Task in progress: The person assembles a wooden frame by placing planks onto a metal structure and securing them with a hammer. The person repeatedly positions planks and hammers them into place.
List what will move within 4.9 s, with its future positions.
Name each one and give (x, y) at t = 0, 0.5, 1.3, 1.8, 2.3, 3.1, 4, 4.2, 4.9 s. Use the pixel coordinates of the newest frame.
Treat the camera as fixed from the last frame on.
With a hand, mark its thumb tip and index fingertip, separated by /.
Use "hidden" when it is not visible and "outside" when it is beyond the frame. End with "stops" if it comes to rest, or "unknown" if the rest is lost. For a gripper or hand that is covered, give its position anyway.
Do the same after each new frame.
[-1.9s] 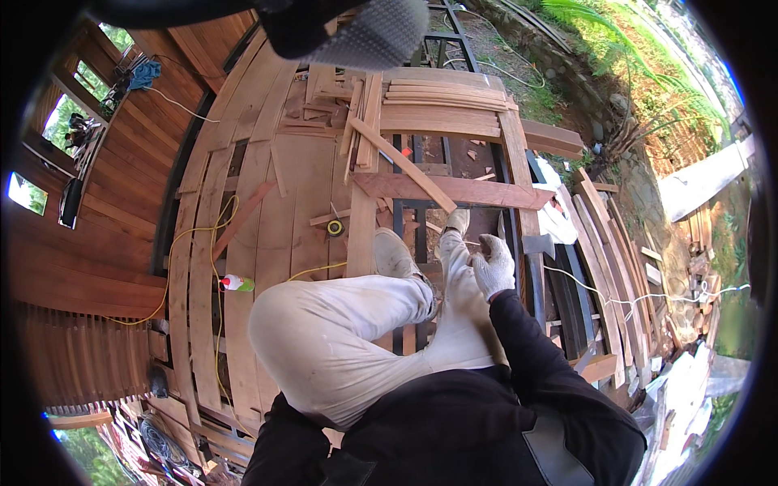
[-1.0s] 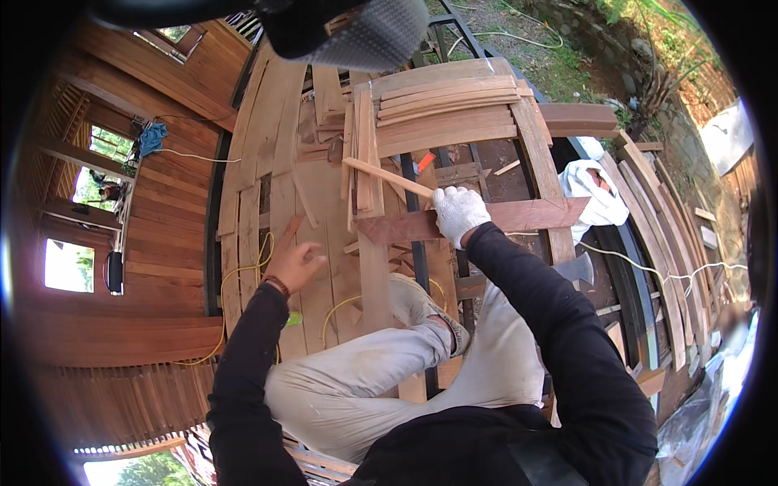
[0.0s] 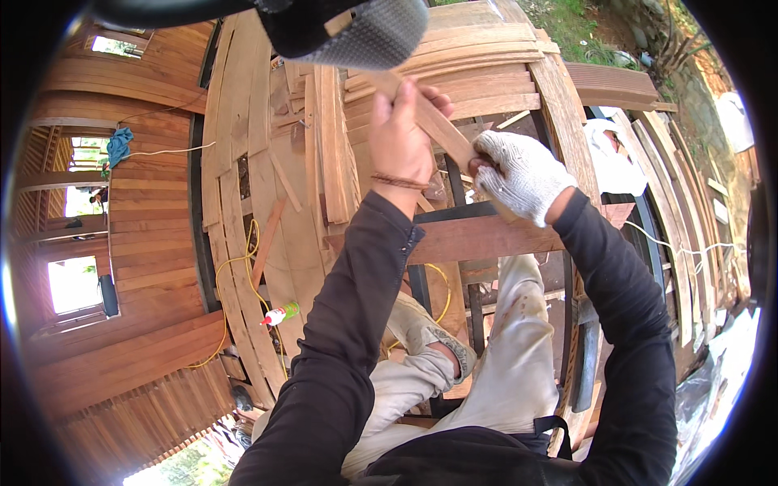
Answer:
thin light wooden slat: (444, 131) (492, 152) (472, 138) (476, 133) (461, 122) (450, 125) stops
hatchet with dark handle: (587, 350) (587, 350) (587, 350) (587, 350) (587, 350) (595, 334) (586, 165) stops
left hand: (407, 82)/(417, 80) (498, 162)/(493, 141) (480, 151)/(491, 123) (481, 146)/(488, 117) (496, 133)/(500, 107) (479, 130)/(485, 106) (483, 129)/(487, 104) (483, 129)/(488, 104) (517, 127)/(517, 105)
right hand: (480, 167)/(484, 155) (587, 156)/(580, 144) (567, 146)/(556, 130) (563, 133)/(552, 121) (560, 124)/(552, 101) (580, 382)/(595, 354) (580, 181)/(579, 159) (578, 189)/(586, 152) (571, 187)/(579, 159)

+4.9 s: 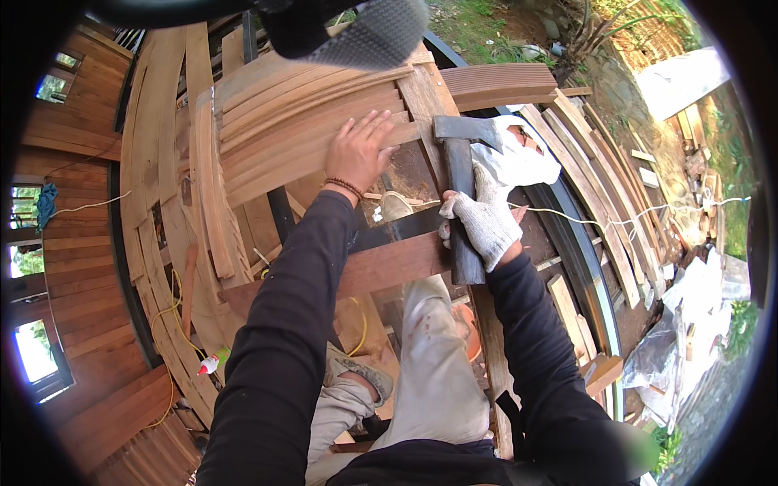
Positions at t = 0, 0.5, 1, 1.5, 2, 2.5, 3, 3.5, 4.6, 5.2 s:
hatchet with dark handle: (461, 179) (457, 175) (458, 171) (466, 173) (468, 173) (465, 145) (449, 119) (450, 115) (460, 152) (461, 157)
left hand: (392, 148)/(391, 125) (396, 144)/(395, 107) (398, 139)/(395, 103) (401, 133)/(398, 99) (390, 138)/(398, 120) (376, 148)/(381, 127) (375, 145)/(379, 127) (376, 147)/(379, 128) (338, 157)/(346, 165) (344, 151)/(354, 149)
right hand: (449, 202)/(459, 169) (446, 200)/(457, 162) (445, 195)/(453, 166) (452, 196)/(471, 156) (456, 200)/(478, 155) (463, 175)/(462, 133) (464, 146)/(446, 108) (467, 149)/(445, 106) (452, 177)/(459, 149) (455, 184)/(460, 147)

